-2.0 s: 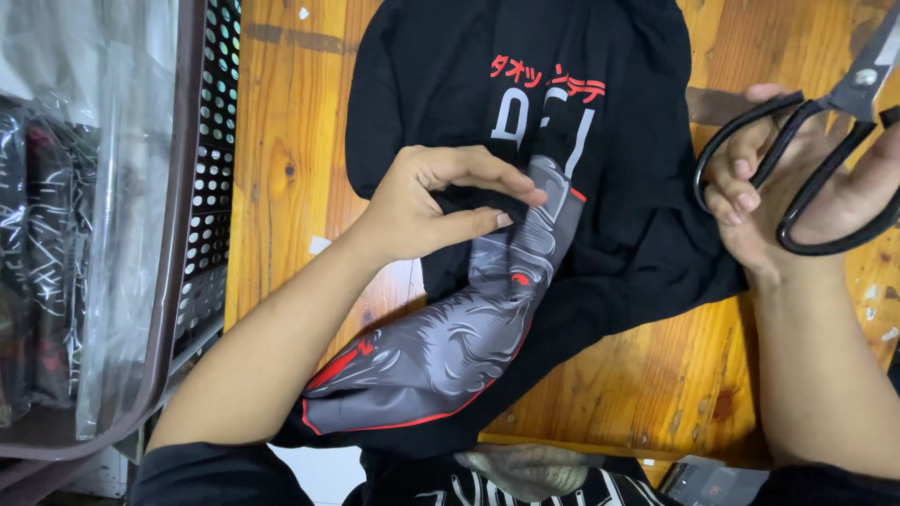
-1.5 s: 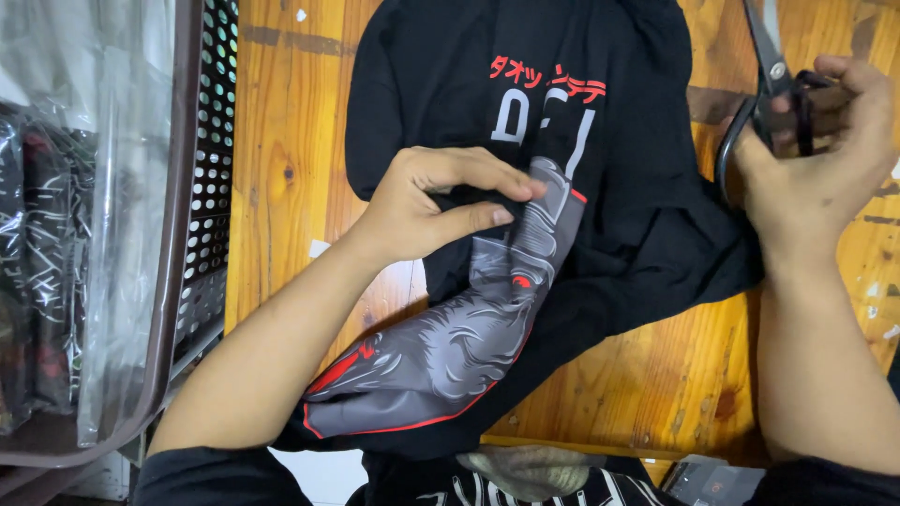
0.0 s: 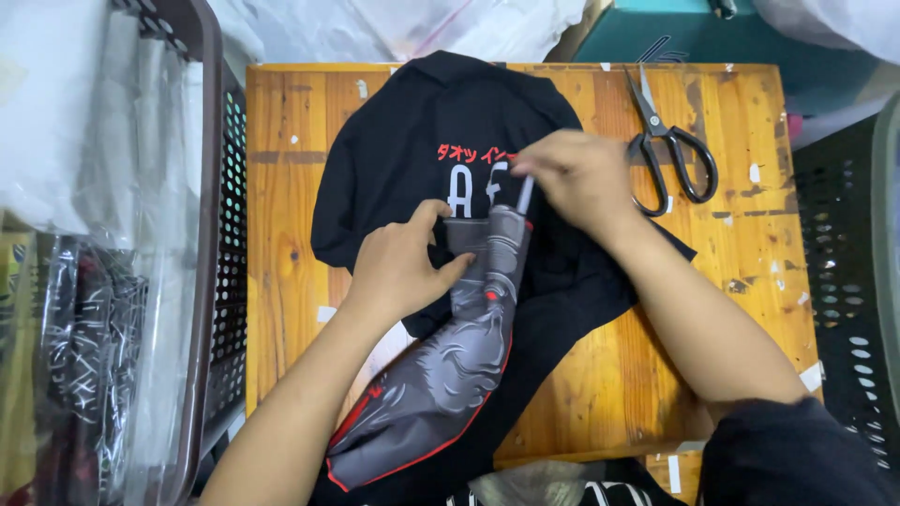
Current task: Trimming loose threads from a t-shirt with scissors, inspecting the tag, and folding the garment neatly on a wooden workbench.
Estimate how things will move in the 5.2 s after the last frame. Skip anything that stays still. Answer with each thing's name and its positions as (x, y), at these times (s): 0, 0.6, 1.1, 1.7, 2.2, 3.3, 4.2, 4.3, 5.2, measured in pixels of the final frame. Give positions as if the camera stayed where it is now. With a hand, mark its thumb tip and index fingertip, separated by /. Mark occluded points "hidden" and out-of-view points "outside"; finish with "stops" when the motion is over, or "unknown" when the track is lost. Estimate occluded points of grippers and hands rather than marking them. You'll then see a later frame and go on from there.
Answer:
black-handled scissors: (658, 136) (658, 136) (667, 149) (695, 202) (714, 238) stops
black graphic t-shirt: (478, 278) (484, 283) (474, 294) (481, 317) (481, 309) (470, 330) (475, 340) (468, 339) (468, 327)
left hand: (461, 259)/(446, 212) (463, 266)/(448, 218) (352, 272)/(321, 278) (408, 330)/(401, 326) (426, 249)/(404, 195) (409, 249)/(405, 265) (437, 252)/(410, 219) (424, 247)/(412, 222) (430, 268)/(408, 238)
right hand: (520, 160)/(519, 166) (540, 215)/(537, 208) (659, 179)/(695, 130) (676, 202)/(694, 200) (494, 124)/(500, 122) (506, 349)/(514, 354) (465, 229)/(453, 209) (467, 199)/(447, 191) (500, 161)/(490, 149)

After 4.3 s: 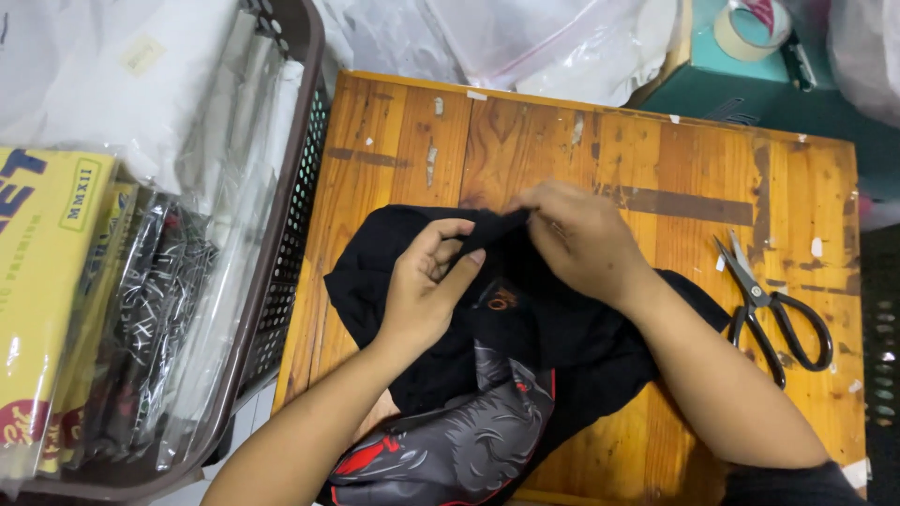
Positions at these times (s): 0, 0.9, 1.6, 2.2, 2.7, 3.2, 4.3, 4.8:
black graphic t-shirt: (506, 351) (509, 340) (510, 341) (493, 336) (491, 336) (491, 329) (492, 324) (499, 331)
left hand: (479, 256)/(472, 231) (483, 276)/(469, 243) (462, 249)/(459, 221) (421, 222)/(361, 155) (432, 235)/(357, 161) (422, 249)/(367, 168) (417, 205)/(404, 210) (512, 282)/(490, 241)
right hand: (528, 218)/(511, 206) (566, 187)/(558, 174) (561, 190)/(552, 179) (511, 272)/(525, 261) (568, 253)/(589, 282) (571, 267)/(578, 290) (561, 188)/(537, 177) (555, 209)/(528, 205)

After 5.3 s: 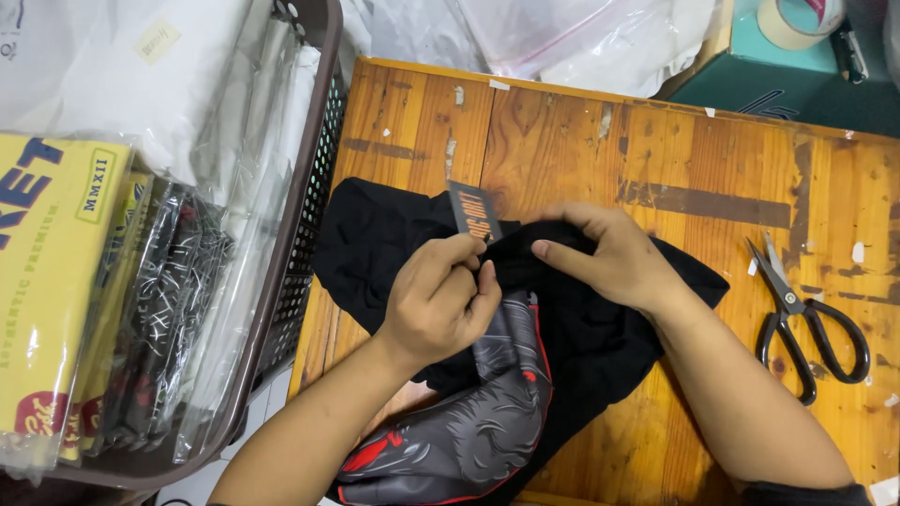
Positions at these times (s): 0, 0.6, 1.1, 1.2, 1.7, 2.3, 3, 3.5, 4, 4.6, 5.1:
left hand: (486, 260)/(476, 290) (490, 248)/(495, 238) (444, 248)/(443, 223) (443, 249)/(441, 222) (493, 257)/(472, 215) (493, 258)/(474, 226) (436, 225)/(437, 226) (447, 223)/(444, 217) (445, 220)/(431, 192) (449, 219)/(440, 191) (429, 215)/(425, 180)
right hand: (538, 245)/(526, 217) (576, 247)/(559, 230) (580, 241)/(568, 226) (580, 239)/(568, 225) (591, 233)/(577, 221) (589, 232)/(577, 216) (522, 263)/(561, 238) (575, 226)/(571, 192) (589, 244)/(591, 164) (595, 243)/(598, 164) (626, 181)/(622, 163)

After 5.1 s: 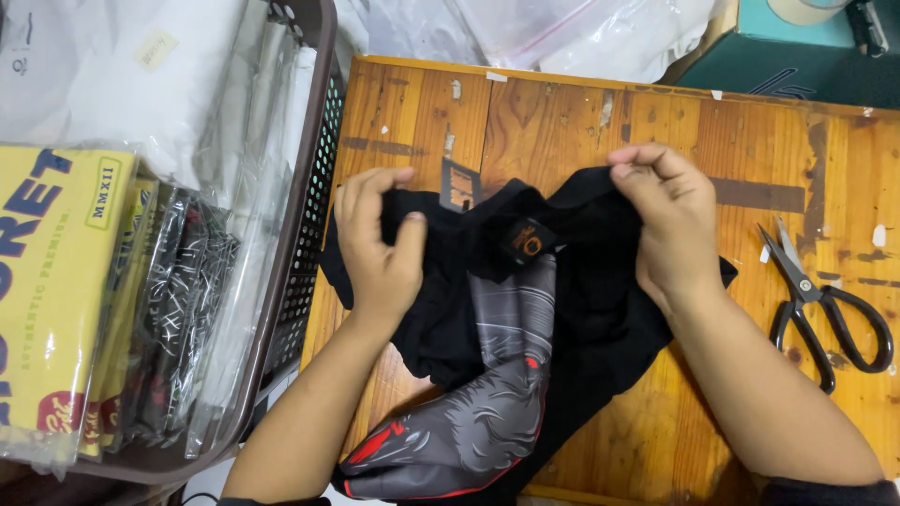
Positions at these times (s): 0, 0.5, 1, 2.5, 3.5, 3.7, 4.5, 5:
left hand: (419, 212)/(414, 177) (491, 242)/(481, 229) (428, 208)/(434, 198) (486, 279)/(491, 239) (448, 214)/(437, 223) (420, 200)/(417, 204) (451, 220)/(450, 214) (461, 236)/(450, 226)
right hand: (621, 170)/(617, 151) (511, 258)/(513, 201) (623, 228)/(592, 227) (617, 173)/(597, 212) (586, 190)/(581, 198) (566, 210)/(568, 174) (528, 247)/(533, 246) (527, 246)/(532, 250)

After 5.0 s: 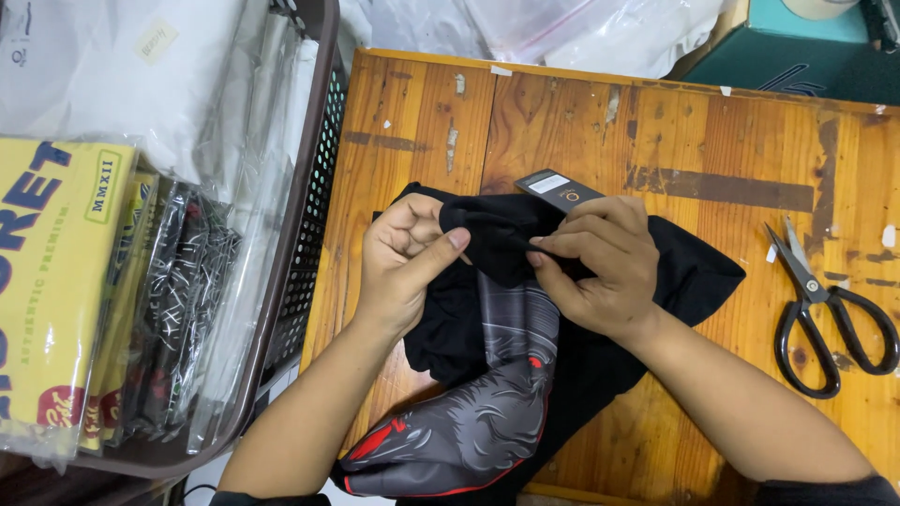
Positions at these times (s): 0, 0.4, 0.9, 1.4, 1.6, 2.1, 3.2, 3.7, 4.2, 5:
black-handled scissors: (818, 299) (818, 299) (818, 299) (821, 312) (806, 312) outside outside stops
black graphic t-shirt: (532, 340) (527, 341) (501, 347) (513, 353) (514, 355) (533, 326) (519, 318) (626, 382) (475, 282) (596, 237)
left hand: (465, 234)/(454, 223) (467, 230)/(433, 190) (368, 209)/(359, 158) (487, 285)/(489, 241) (487, 283)/(487, 241) (498, 277)/(496, 234) (434, 243)/(472, 201) (411, 303)/(396, 260) (325, 354)/(187, 288) (241, 467)/(278, 424)
right hand: (532, 244)/(536, 248) (538, 267)/(538, 232) (550, 229)/(554, 215) (753, 348)/(863, 286) (760, 350)/(832, 294) outside (710, 259)/(721, 205) outside outside outside

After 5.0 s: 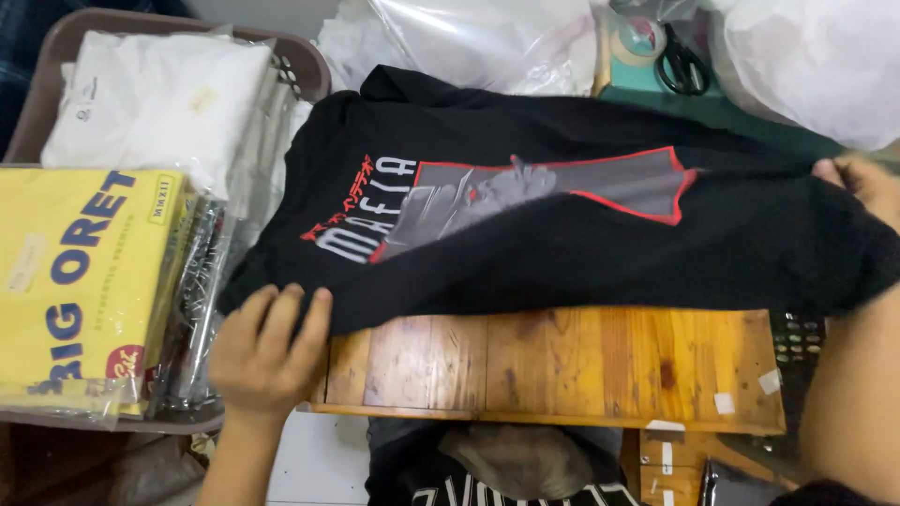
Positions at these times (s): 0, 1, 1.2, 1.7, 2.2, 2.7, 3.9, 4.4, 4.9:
black graphic t-shirt: (513, 204) (489, 285) (507, 295) (521, 276) (525, 264) (529, 253) (537, 274) stops
left hand: (310, 316)/(328, 298) (422, 294)/(409, 242) (412, 288)/(377, 272) (451, 147)/(432, 108) (454, 269)/(428, 215) (447, 208)/(417, 166) (430, 243)/(402, 198) (427, 240)/(406, 198) (437, 189)/(414, 168)
right hand: (813, 176)/(816, 181) (715, 269)/(733, 250) (750, 245)/(755, 240) (751, 143)/(772, 142) (725, 300)/(792, 297) (789, 256)/(793, 253) (726, 185)/(767, 166) (800, 126)/(789, 128) (745, 135)/(746, 129)

